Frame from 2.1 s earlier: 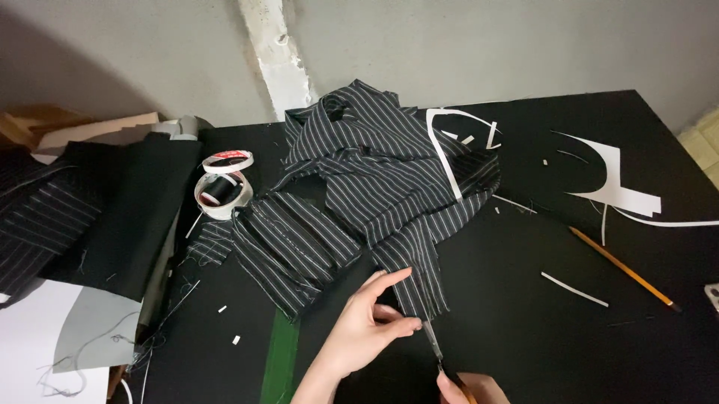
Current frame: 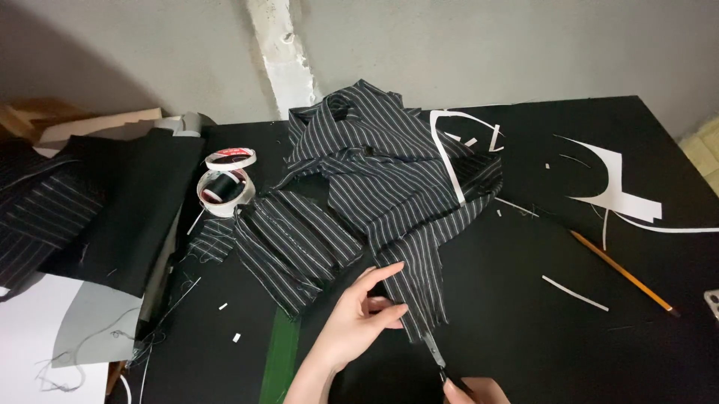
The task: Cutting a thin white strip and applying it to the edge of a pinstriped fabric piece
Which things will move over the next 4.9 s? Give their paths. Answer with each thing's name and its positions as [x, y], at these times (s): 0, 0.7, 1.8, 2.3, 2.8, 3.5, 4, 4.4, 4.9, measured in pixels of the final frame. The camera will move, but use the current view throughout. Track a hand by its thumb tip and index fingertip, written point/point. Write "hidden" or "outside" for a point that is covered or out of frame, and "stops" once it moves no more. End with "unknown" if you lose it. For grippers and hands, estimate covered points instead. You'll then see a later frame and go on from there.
scissors with black and amber handles: [443, 373] [435, 361] [435, 360] [437, 361] [439, 362] [438, 359] [437, 358] [437, 355] [439, 348]
left hand: [405, 309]/[404, 264] [408, 320]/[406, 267] [408, 326]/[407, 269] [412, 322]/[410, 273] [410, 311]/[410, 272] [410, 318]/[412, 270] [412, 319]/[412, 270] [413, 316]/[410, 267] [419, 324]/[412, 262]
right hand: [443, 377]/[455, 399] [433, 359]/[440, 392] [428, 373]/[455, 394] unknown

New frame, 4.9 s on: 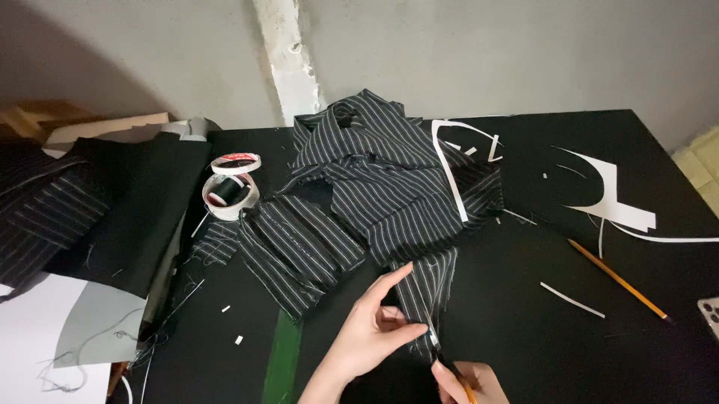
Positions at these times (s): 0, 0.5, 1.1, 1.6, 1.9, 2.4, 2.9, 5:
scissors with black and amber handles: [440, 353] [440, 353] [439, 350] [541, 290] [505, 279] [498, 288] stops
thin white strip: [572, 302] [572, 302] [572, 302] [572, 302] [572, 302] [565, 301] [571, 312] [409, 313]
narrow pinstriped fabric piece: [413, 312] [412, 312] [411, 309] [402, 294] [415, 259] [431, 298] [410, 300] [403, 304]
left hand: [423, 328]/[416, 268] [423, 327]/[413, 264] [422, 331]/[414, 266] [409, 302]/[405, 245] [419, 276]/[419, 217] [432, 314]/[427, 248] [405, 308]/[400, 255] outside
right hand: [433, 362]/[446, 399] [431, 361]/[447, 399] [433, 365]/[455, 394] [522, 329]/[548, 342] [507, 304]/[527, 295] [563, 303]/[567, 303] [558, 298]/[572, 297] [403, 300]/[396, 299]

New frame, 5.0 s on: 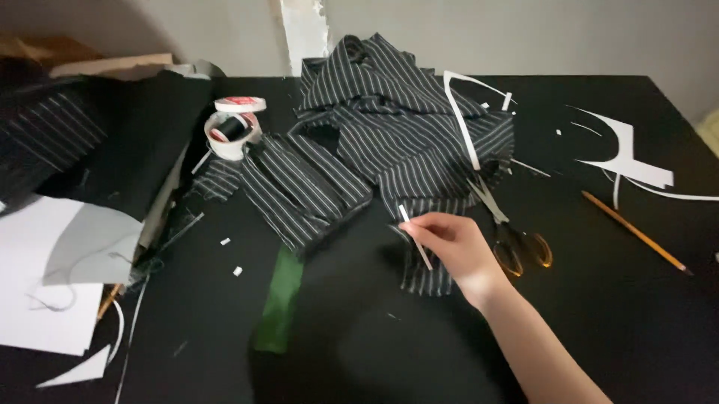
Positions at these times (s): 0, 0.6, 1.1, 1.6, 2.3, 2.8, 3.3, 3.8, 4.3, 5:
thin white strip: [416, 238] [410, 251] [416, 245] [432, 235] [424, 248] [409, 255] [392, 257] [385, 257] [386, 261] [387, 265]
narrow pinstriped fabric piece: [408, 239] [403, 255] [407, 249] [423, 240] [414, 244] [403, 250] [391, 261] [388, 259] [390, 268] [393, 274]
left hand: [169, 400]/[154, 341] [200, 262]/[195, 247] [201, 242]/[196, 233] [245, 232]/[240, 221] [408, 230]/[407, 230] [391, 230]/[393, 226] [384, 227]/[383, 221] [376, 224]/[374, 219] [378, 226]/[378, 219] [378, 231]/[379, 225]
right hand: [409, 233]/[400, 235] [399, 236]/[392, 241] [404, 234]/[398, 238] [419, 225]/[412, 222] [413, 241]/[408, 227] [401, 249]/[398, 242] [389, 270]/[389, 269] [385, 274]/[383, 268] [384, 277]/[388, 251] [385, 280]/[383, 257]

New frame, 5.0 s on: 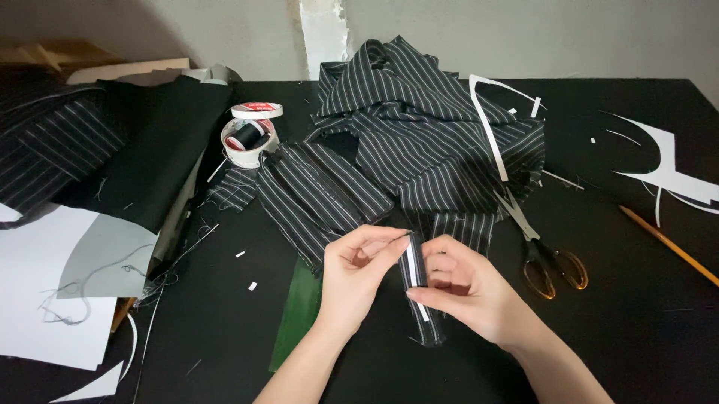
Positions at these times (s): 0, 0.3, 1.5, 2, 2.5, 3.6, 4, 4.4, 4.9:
thin white strip: [416, 281] [416, 282] [411, 270] [405, 268] [405, 267] [424, 283] [428, 296] [435, 310] [436, 310]
narrow pinstriped fabric piece: [420, 290] [420, 290] [414, 277] [392, 246] [393, 246] [413, 261] [420, 270] [431, 282] [434, 285]
sewing needle with thread: [679, 310] [679, 310] [679, 310] [679, 310] [683, 314] [470, 252] [424, 243] [441, 264] [439, 265]
left hand: [404, 243]/[406, 236] [407, 242]/[407, 242] [395, 237]/[388, 220] [389, 237]/[382, 217] [387, 236]/[378, 218] [411, 251]/[402, 230] [418, 261]/[405, 230] [431, 273]/[414, 238] [434, 278]/[418, 240]
right hand: [411, 296]/[409, 270] [410, 296]/[408, 271] [415, 301]/[414, 288] [684, 309]/[677, 299] [679, 322]/[674, 322] [481, 273]/[465, 261] [433, 276]/[421, 249] [439, 288]/[438, 272] [438, 290]/[439, 279]

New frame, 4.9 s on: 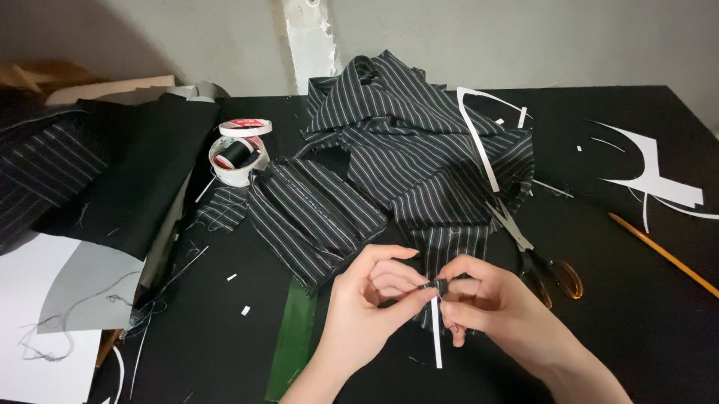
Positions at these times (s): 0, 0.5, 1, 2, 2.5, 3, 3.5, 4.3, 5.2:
thin white strip: [436, 329] [436, 328] [437, 321] [436, 328] [432, 328] [421, 316] [430, 331] [438, 315] [428, 312]
narrow pinstriped fabric piece: [433, 303] [435, 304] [435, 301] [430, 305] [422, 297] [413, 285] [433, 298] [436, 292] [435, 284]
sewing needle with thread: [439, 288] [438, 288] [436, 288] [434, 291] [446, 280] [445, 280] [442, 272] [451, 260] [448, 270]
left hand: [433, 297]/[415, 258] [431, 294]/[415, 257] [431, 293]/[416, 263] [428, 298]/[413, 258] [424, 287]/[399, 241] [419, 275]/[408, 254] [433, 292]/[421, 262] [446, 297]/[438, 281] [436, 290]/[433, 274]
right hand: [436, 307]/[437, 295] [437, 302]/[441, 306] [437, 297]/[437, 304] [437, 301]/[444, 301] [457, 290]/[444, 289] [463, 279]/[461, 296] [451, 289]/[442, 299] [456, 280]/[439, 280] [455, 284]/[440, 283]

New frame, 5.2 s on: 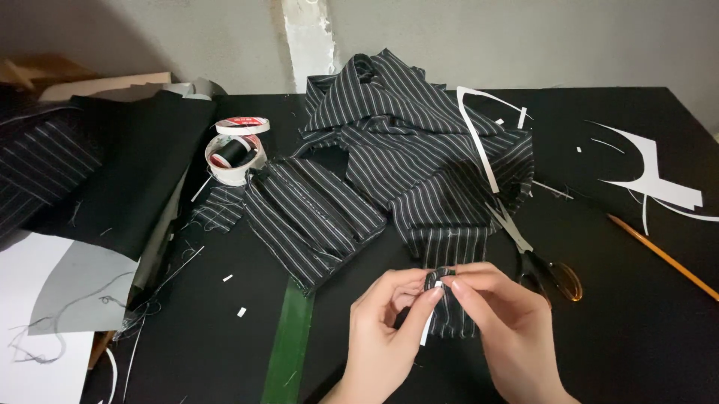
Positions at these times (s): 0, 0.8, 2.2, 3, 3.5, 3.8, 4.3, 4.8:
thin white strip: [429, 315] [445, 328] [425, 324] [419, 325] [440, 311] [438, 308] [426, 335] [425, 337]
narrow pinstriped fabric piece: [436, 287] [440, 297] [436, 302] [430, 296] [442, 298] [441, 294] [442, 305] [444, 306]
sewing needle with thread: [449, 273] [448, 282] [442, 295] [444, 280] [457, 261] [459, 261] [454, 274] [456, 276]
left hand: [437, 293]/[434, 277] [449, 306]/[440, 281] [428, 295]/[428, 298] [427, 292]/[426, 286] [444, 302]/[437, 281] [441, 295]/[441, 276] [443, 301]/[441, 295] [446, 302]/[444, 297]
right hand: [457, 287]/[441, 286] [466, 291]/[450, 290] [456, 312]/[458, 336] [468, 302]/[462, 318] [463, 279]/[466, 288] [464, 276]/[463, 282] [459, 287]/[464, 291] [462, 290]/[468, 291]

